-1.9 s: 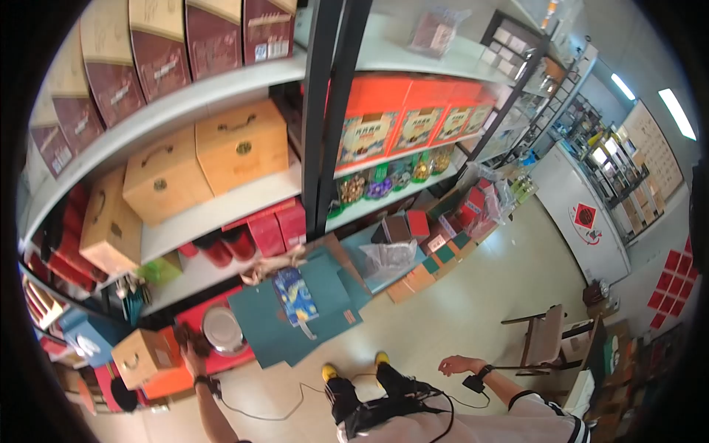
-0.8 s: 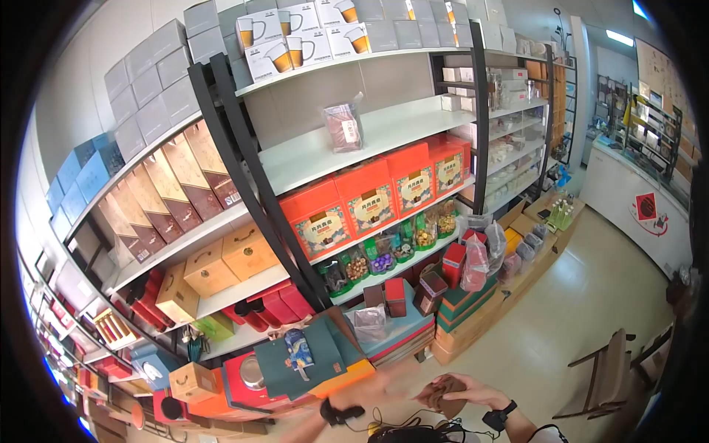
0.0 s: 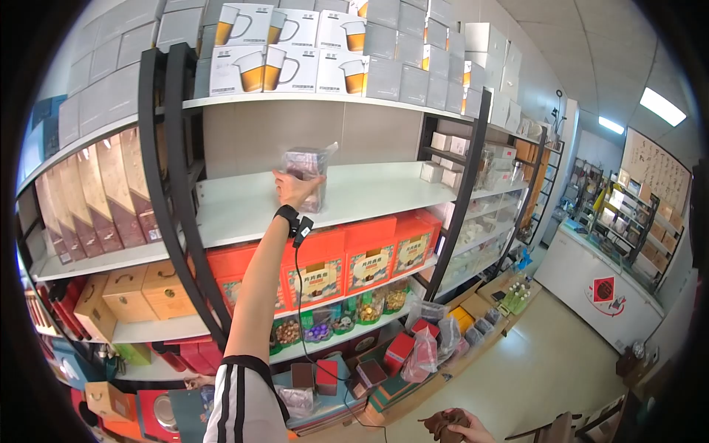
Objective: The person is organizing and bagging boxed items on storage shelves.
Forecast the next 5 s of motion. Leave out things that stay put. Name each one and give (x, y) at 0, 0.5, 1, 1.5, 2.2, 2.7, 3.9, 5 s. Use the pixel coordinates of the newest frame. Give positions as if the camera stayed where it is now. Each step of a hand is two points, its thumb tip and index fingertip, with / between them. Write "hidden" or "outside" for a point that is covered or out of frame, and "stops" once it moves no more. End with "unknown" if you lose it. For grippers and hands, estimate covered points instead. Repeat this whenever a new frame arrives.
brown cloth: (446, 424) (456, 397) (442, 386) (352, 440) (358, 393) (378, 400) (373, 404) (343, 428)
dark tin in a clear plastic bag: (306, 177) (300, 179) outside outside (318, 402) (318, 412) (310, 406) (307, 415)
left hand: (323, 179)/(273, 169) (314, 181)/(285, 178) outside outside/(319, 440) (321, 413)/(292, 400) (306, 434)/(313, 421) (343, 434)/(303, 415) outside/(319, 436)
right hand: (451, 428)/(448, 415) (458, 396)/(452, 384) (443, 382)/(432, 368) outside/(351, 442) (353, 430)/(335, 382) (368, 413)/(355, 389) (360, 421)/(352, 390) outside/(339, 434)

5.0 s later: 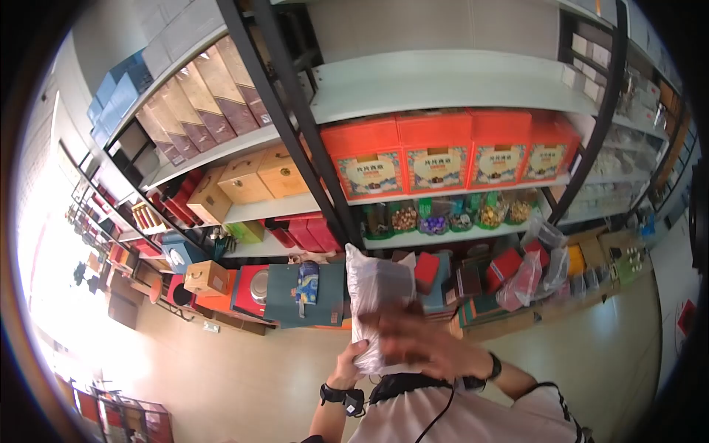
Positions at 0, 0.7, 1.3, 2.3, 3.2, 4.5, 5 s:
brown cloth: (397, 329) (412, 305) (424, 283) (373, 307) hidden hidden hidden
dark tin in a clear plastic bag: (380, 305) (400, 296) (402, 338) (357, 337) (309, 309) hidden hidden
left hand: (361, 343)/(381, 330) (356, 311)/(352, 278) (371, 316)/(382, 297) (381, 342)/(365, 316) (289, 311)/(279, 295) unknown
right hand: (408, 356)/(387, 335) (436, 325)/(425, 297) (435, 326)/(428, 288) (388, 349)/(358, 330) (403, 343)/(387, 331) unknown

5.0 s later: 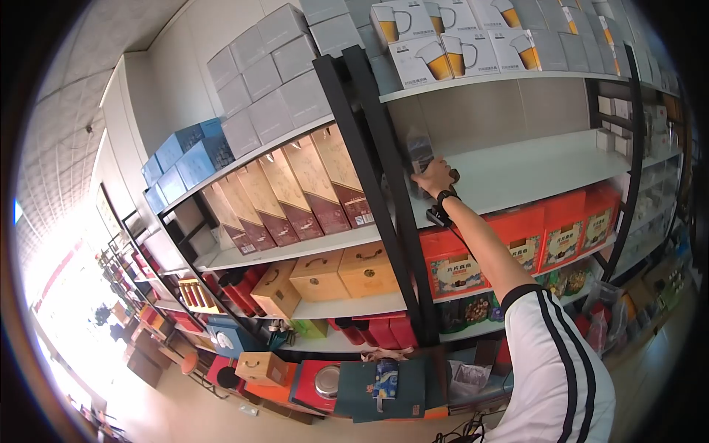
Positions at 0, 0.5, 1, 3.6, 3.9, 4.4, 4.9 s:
brown cloth: hidden (440, 180) (485, 344) hidden (461, 156) (553, 389) (563, 392)
dark brown rectangular tin: (537, 360) (537, 360) (537, 360) (537, 360) (537, 360) (537, 360) (536, 392)

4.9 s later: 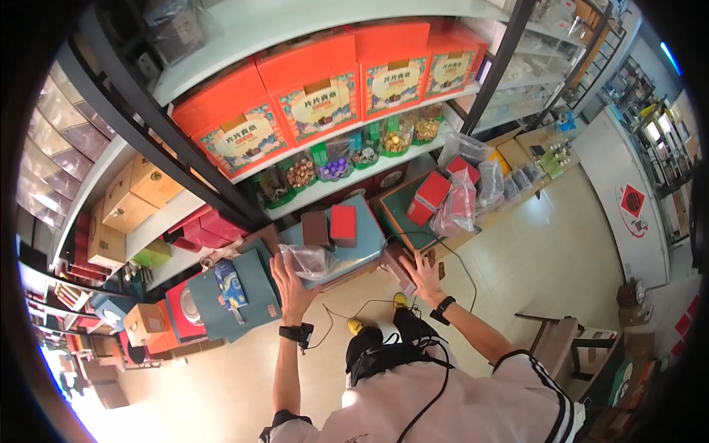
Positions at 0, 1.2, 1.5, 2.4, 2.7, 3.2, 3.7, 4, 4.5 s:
brown cloth: (433, 266) (438, 288) (458, 296) (413, 251) (397, 234) (399, 238) (401, 241) (403, 280) (220, 312)
dark tin in a clear plastic bag: (309, 261) (309, 261) (309, 261) (309, 261) (309, 261) (309, 256) (303, 261) (272, 307) (300, 357)
dark brown rectangular tin: (399, 266) (395, 284) (396, 308) (379, 265) (382, 226) (373, 215) stops
left hand: (316, 283)/(289, 251) (389, 279)/(399, 286) (382, 292)/(398, 304) (361, 251)/(384, 262) (329, 280)/(328, 280) (328, 262)/(291, 259) (322, 265)/(291, 265) (264, 318)/(254, 309) (250, 368)/(271, 337)
right hand: (416, 274)/(410, 251) (430, 296)/(428, 279) (454, 297)/(453, 281) (390, 293)/(390, 247) (381, 244)/(395, 205) (372, 232)/(382, 198) (390, 247)/(399, 226) (394, 249)/(387, 255) (271, 343)/(230, 323)

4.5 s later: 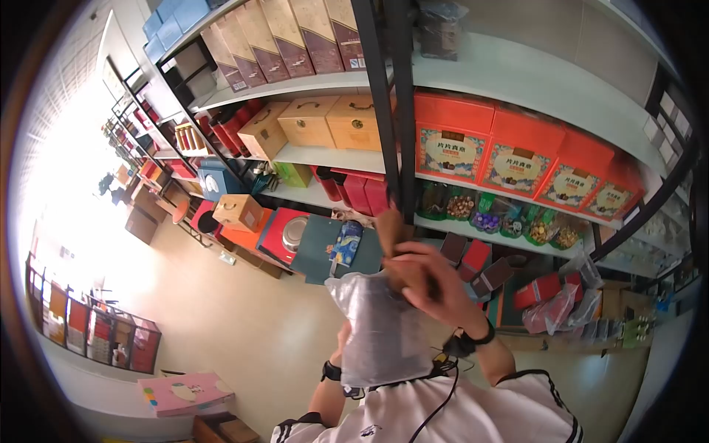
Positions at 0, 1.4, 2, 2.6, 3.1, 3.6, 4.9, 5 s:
brown cloth: (401, 253) (480, 326) (454, 305) (493, 320) (514, 300) (535, 277) (487, 328) (505, 322)
dark tin in a clear plastic bag: (382, 330) (413, 275) (411, 288) (403, 271) (427, 284) (431, 306) (421, 274) (417, 276)
left hand: (340, 308)/(374, 300) (387, 292)/(435, 266) (395, 315)/(412, 308) (396, 288)/(402, 275) (389, 282)/(410, 263) (389, 289)/(418, 279) (388, 270)/(420, 261) (383, 270)/(413, 264)
right hand: (413, 298)/(405, 264) (456, 341)/(477, 303) (469, 348)/(450, 323) (493, 348)/(474, 313) (469, 327)/(466, 288) (542, 297)/(529, 262) (473, 325)/(482, 301) (501, 316)/(505, 292)

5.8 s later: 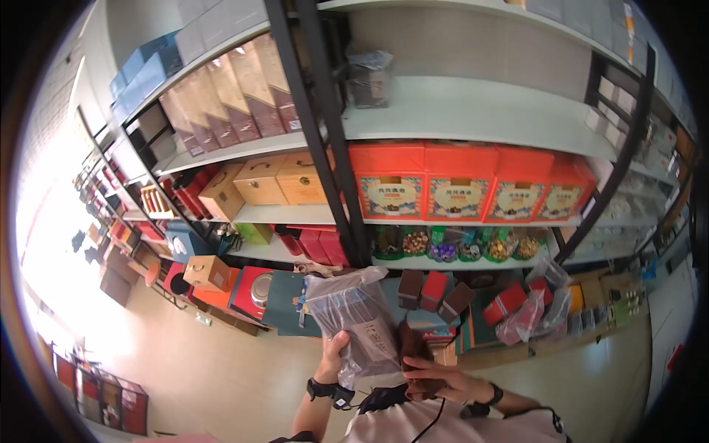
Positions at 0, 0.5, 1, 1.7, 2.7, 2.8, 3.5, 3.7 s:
brown cloth: (418, 361) (405, 312) (443, 313) (400, 301) (426, 86) (426, 88) (431, 98) (446, 125)
dark tin in a clear plastic bag: (357, 327) (351, 338) (355, 308) (368, 275) (414, 80) (413, 83) (409, 81) (403, 79)
left hand: (343, 330)/(352, 312) (389, 341)/(379, 313) (346, 315)/(342, 292) (340, 306)/(323, 256) (300, 323)/(299, 310) (298, 319)/(297, 305) (314, 314)/(312, 297) (333, 327)/(334, 316)
right hand: (431, 390)/(407, 366) (396, 360)/(382, 321) (450, 313)/(433, 290) (367, 291)/(376, 254) (406, 67)/(424, 66) (406, 70)/(423, 67) (412, 77)/(423, 73) (427, 94)/(429, 92)

